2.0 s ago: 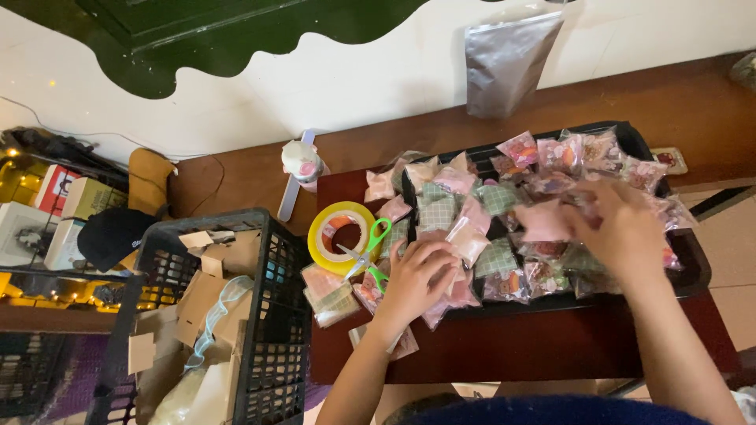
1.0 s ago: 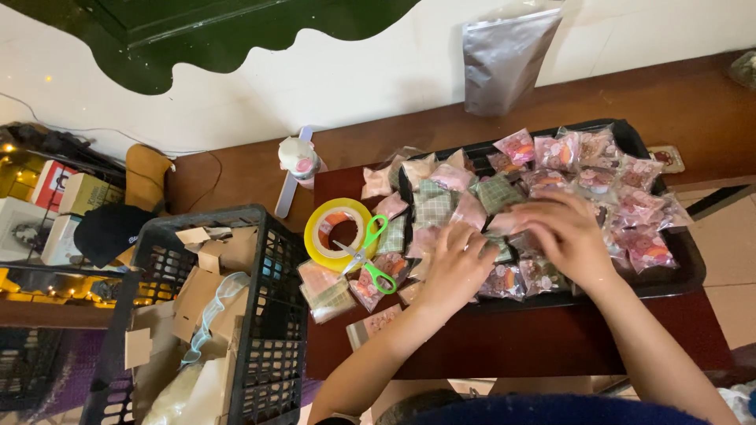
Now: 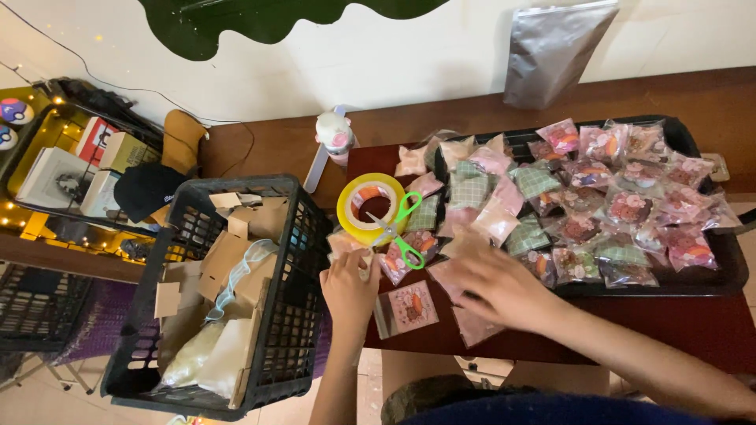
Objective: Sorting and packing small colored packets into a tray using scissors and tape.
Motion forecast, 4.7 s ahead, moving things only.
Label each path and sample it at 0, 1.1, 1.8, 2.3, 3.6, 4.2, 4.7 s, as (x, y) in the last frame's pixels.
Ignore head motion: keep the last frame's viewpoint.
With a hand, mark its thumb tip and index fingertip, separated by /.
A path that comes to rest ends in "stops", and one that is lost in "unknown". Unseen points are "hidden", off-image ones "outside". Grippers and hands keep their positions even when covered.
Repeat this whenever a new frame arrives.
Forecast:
green-handled scissors: (393, 231) (432, 214) (471, 211) (549, 121) (474, 175) (441, 199) (437, 198)
pink plaid packet: (457, 221) (405, 244) (429, 224) (523, 138) (515, 144) stops
left hand: (377, 258)/(367, 255) (395, 263)/(398, 255) (401, 242)/(394, 237) (411, 250)/(396, 248) (378, 257)/(376, 249) (412, 261)/(405, 259) (384, 252)/(371, 252)
right hand: (457, 305)/(449, 285) (419, 232)/(421, 214) (451, 238)/(451, 214) (530, 144)/(548, 117) (482, 188)/(474, 168) (452, 210)/(440, 187) (457, 215)/(438, 183)

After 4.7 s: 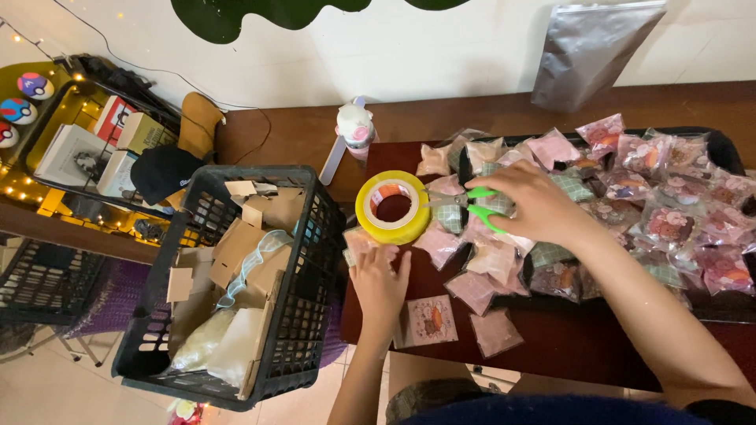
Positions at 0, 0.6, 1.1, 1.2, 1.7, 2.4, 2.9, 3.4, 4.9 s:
green-handled scissors: (468, 202) (400, 221) (395, 206) (396, 209) (398, 218) (400, 218) (399, 216) (397, 218) (406, 210)
left hand: (407, 254)/(394, 252) (403, 247)/(393, 251) (398, 245)/(393, 240) (397, 245)/(394, 240) (399, 245)/(394, 242) (406, 245)/(404, 244) (395, 250)/(377, 244) (392, 242)/(387, 247) (401, 256)/(400, 255)
right hand: (488, 220)/(470, 186) (420, 228)/(405, 204) (410, 220)/(400, 201) (413, 223)/(401, 202) (416, 225)/(403, 206) (418, 225)/(406, 205) (414, 225)/(405, 203) (412, 227)/(403, 205) (433, 206)/(428, 205)

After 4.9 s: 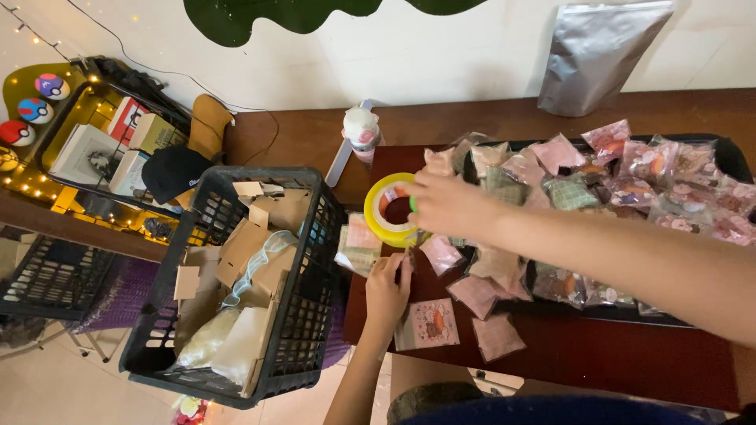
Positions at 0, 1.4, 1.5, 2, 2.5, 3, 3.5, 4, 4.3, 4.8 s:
green-handled scissors: (412, 215) (394, 185) (395, 184) (402, 182) (408, 206) (412, 198) (420, 204) (431, 201) stops
yellow tape roll: (397, 209) (400, 210) (400, 208) (401, 216) (401, 215) (403, 215) (411, 219) stops
stack of flat plaid bags: (358, 246) (362, 237) (363, 237) (379, 260) (383, 264) stops
pink plaid packet: (499, 336) (499, 336) (499, 336) (499, 336) (499, 336) (499, 336) (509, 324) (491, 216) (505, 217) (498, 225)
left hand: (407, 260)/(405, 259) (363, 245)/(360, 240) (356, 237)/(355, 234) (364, 246)/(362, 238) (378, 254)/(376, 251) (485, 310)/(477, 280) (511, 331)/(508, 290) (483, 211)/(461, 198) (477, 232)/(468, 221) (491, 235)/(486, 232)
right hand: (440, 211)/(435, 210) (404, 206)/(404, 174) (400, 205)/(403, 171) (409, 195)/(409, 169) (421, 215)/(406, 180) (432, 199)/(432, 186) (442, 214)/(430, 202) (495, 224)/(490, 191) (499, 243)/(488, 216) (496, 242)/(489, 215)

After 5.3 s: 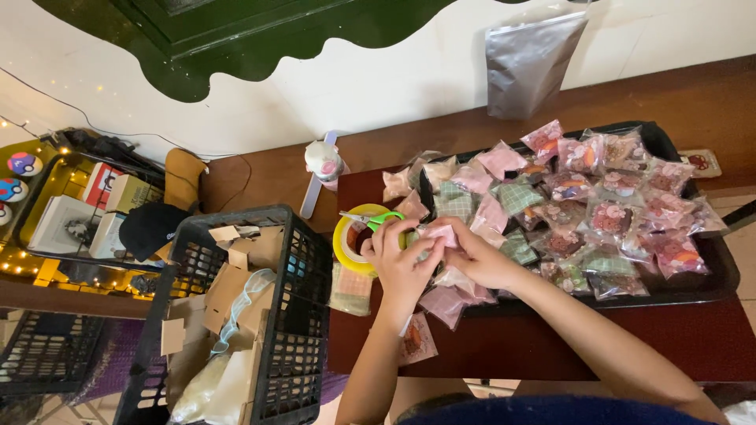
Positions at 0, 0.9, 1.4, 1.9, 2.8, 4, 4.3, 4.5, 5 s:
flat pink cartoon-print bag: (416, 340) (416, 340) (416, 340) (416, 340) (416, 340) (416, 340) (374, 339) (366, 330) (377, 298)
pink plaid packet: (439, 235) (440, 242) (449, 236) (455, 233) (451, 234) (429, 234) stops
left hand: (440, 239)/(432, 242) (451, 258)/(435, 240) (444, 247)/(426, 232) (445, 243)/(427, 222) (447, 244)/(429, 229) (341, 261)/(338, 260) (345, 232)/(346, 235) (341, 225)/(344, 229) (348, 270)/(343, 267)
right hand: (445, 256)/(432, 225) (449, 254)/(428, 230) (450, 237)/(450, 232) (458, 225)/(459, 227) (461, 220)/(455, 216) (426, 248)/(423, 241) (381, 326)/(369, 311) (390, 335)/(381, 320) (405, 306)/(404, 283)

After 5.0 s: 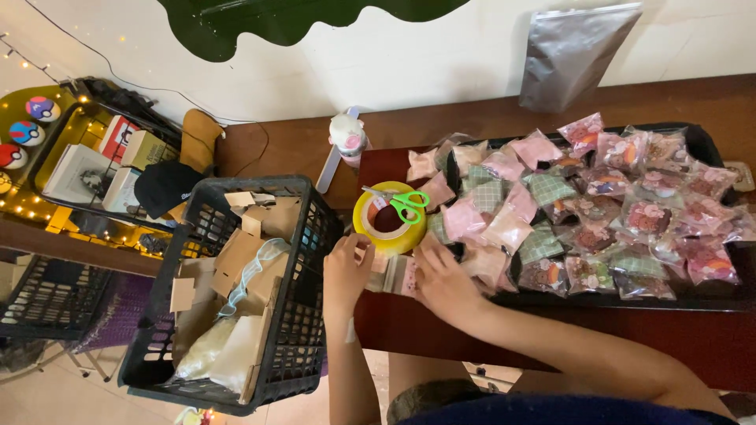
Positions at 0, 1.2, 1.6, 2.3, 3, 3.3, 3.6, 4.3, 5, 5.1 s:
green-handled scissors: (398, 201) (387, 199) (387, 199) (386, 203) (392, 203) (392, 204) (393, 205) (395, 218) (397, 232) (393, 230)
stack of flat plaid bags: (376, 269) (352, 258) (353, 253) (349, 260) (344, 250) stops
flat pink cartoon-print bag: (403, 275) (419, 285) stops
left hand: (372, 246)/(367, 242) (401, 262)/(393, 263) (399, 258)/(377, 270) (401, 257)/(396, 267) (419, 269)/(417, 267) (391, 277)/(387, 278) (380, 272)/(377, 268) (379, 273)/(377, 270) (371, 277)/(378, 281) (372, 278)/(378, 284)
right hand: (425, 288)/(426, 265) (402, 244)/(392, 220) (401, 247)/(391, 220) (404, 240)/(390, 221) (407, 238)/(401, 225) (402, 244)/(394, 221) (409, 217)/(388, 194) (400, 241)/(403, 242) (413, 238)/(397, 217) (414, 239)/(398, 218)

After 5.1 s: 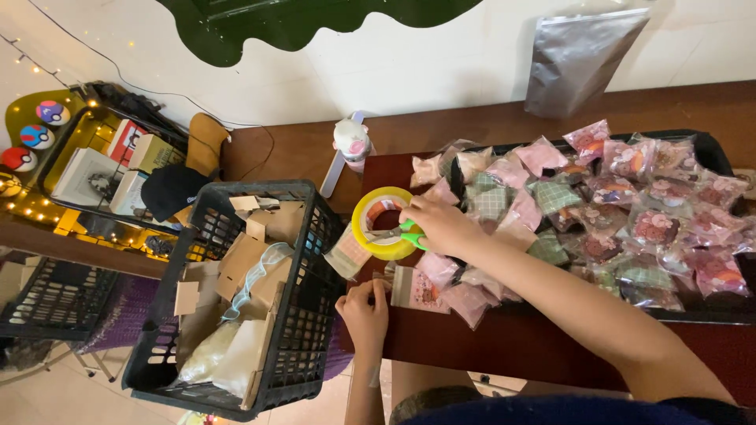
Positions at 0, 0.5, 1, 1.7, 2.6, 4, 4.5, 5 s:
green-handled scissors: (400, 234) (399, 220) (423, 216) stops
pale pink packet: hidden hidden (516, 240) (516, 240) (510, 222) (496, 236) (480, 240) (524, 243)
left hand: (378, 282)/(385, 288) (369, 281)/(372, 286) (411, 237)/(410, 232) (477, 227)/(471, 210) (486, 244)/(493, 238) (481, 235)/(481, 215) (466, 231)/(467, 219) (414, 211)/(415, 200)
right hand: (421, 243)/(405, 222) (413, 235)/(402, 210) (485, 202)/(477, 186) (576, 209)/(588, 168) (520, 228)/(511, 204) (501, 252)/(504, 249) (499, 255)/(495, 225) (425, 240)/(422, 217)

